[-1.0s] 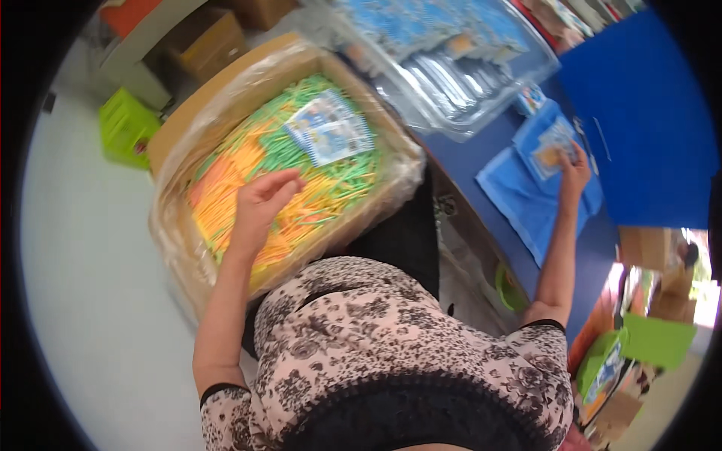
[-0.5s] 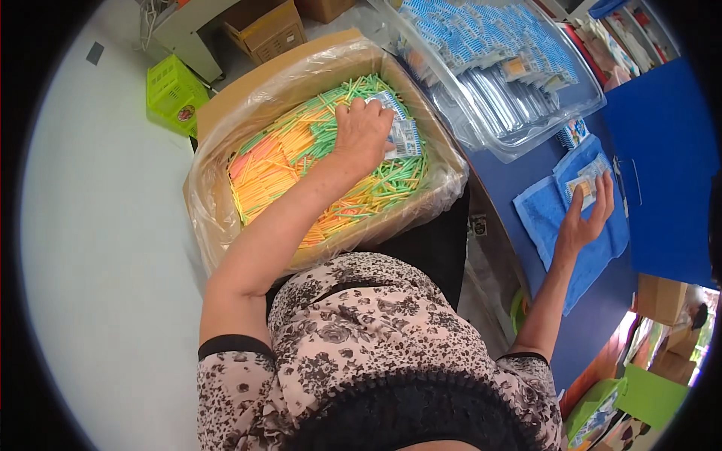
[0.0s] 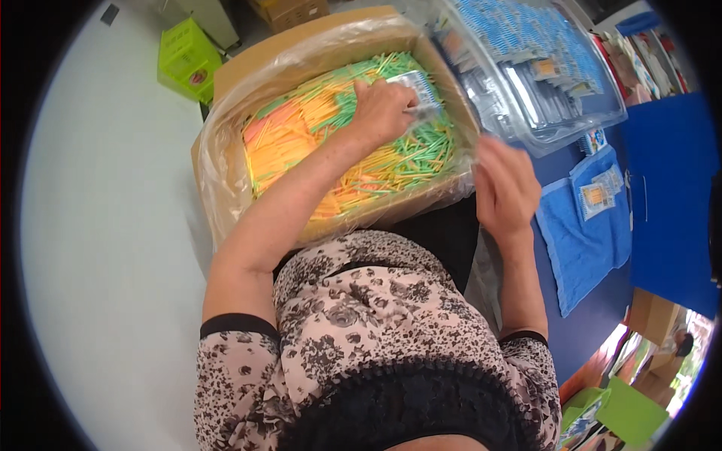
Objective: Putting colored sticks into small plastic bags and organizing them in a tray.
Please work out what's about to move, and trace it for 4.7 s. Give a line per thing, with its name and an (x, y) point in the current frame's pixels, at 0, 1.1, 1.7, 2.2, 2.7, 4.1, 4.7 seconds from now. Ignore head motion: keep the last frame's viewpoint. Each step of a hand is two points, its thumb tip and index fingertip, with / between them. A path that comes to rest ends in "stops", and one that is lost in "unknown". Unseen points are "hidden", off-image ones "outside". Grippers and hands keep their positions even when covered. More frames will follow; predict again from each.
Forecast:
small blue-edged plastic bag: (415, 97) (324, 189) (290, 183) (290, 183) (290, 183) (323, 187) (364, 207)
bunch of colored sticks: hidden hidden (400, 137) (389, 140) (364, 148) hidden hidden
left hand: (408, 119)/(408, 105) (322, 182)/(319, 169) (372, 150)/(363, 103) (406, 164)/(409, 142) (385, 131)/(395, 128) (322, 182)/(318, 162) (374, 208)/(377, 204)
right hand: (479, 161)/(482, 148) (395, 151)/(391, 149) (407, 147)/(414, 142) (385, 156)/(392, 149) (370, 181)/(354, 104) (378, 162)/(396, 164) (370, 136)/(385, 146)

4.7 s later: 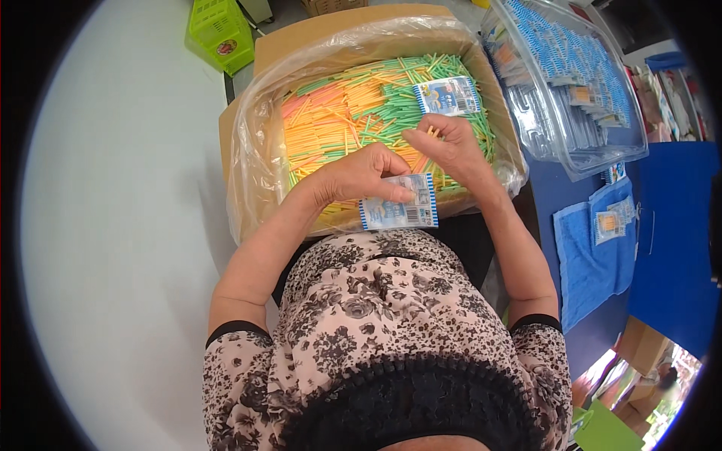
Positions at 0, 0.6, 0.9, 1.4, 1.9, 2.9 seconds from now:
small blue-edged plastic bag: (399, 202) (395, 149) (398, 151) (401, 137) (418, 151) (413, 141)
bunch of colored sticks: hidden (444, 171) (433, 177) (444, 158) (457, 137) (414, 150)
left hand: (407, 204)/(408, 200) (395, 136)/(403, 139) (400, 136)/(405, 139) (391, 138)/(395, 132) (405, 154)/(411, 146) (407, 139)/(415, 143)
right hand: (412, 134)/(425, 146) (426, 159)/(441, 164) (415, 151)/(432, 159) (427, 155)/(443, 162) (436, 98)/(443, 123) (431, 111)/(434, 96)

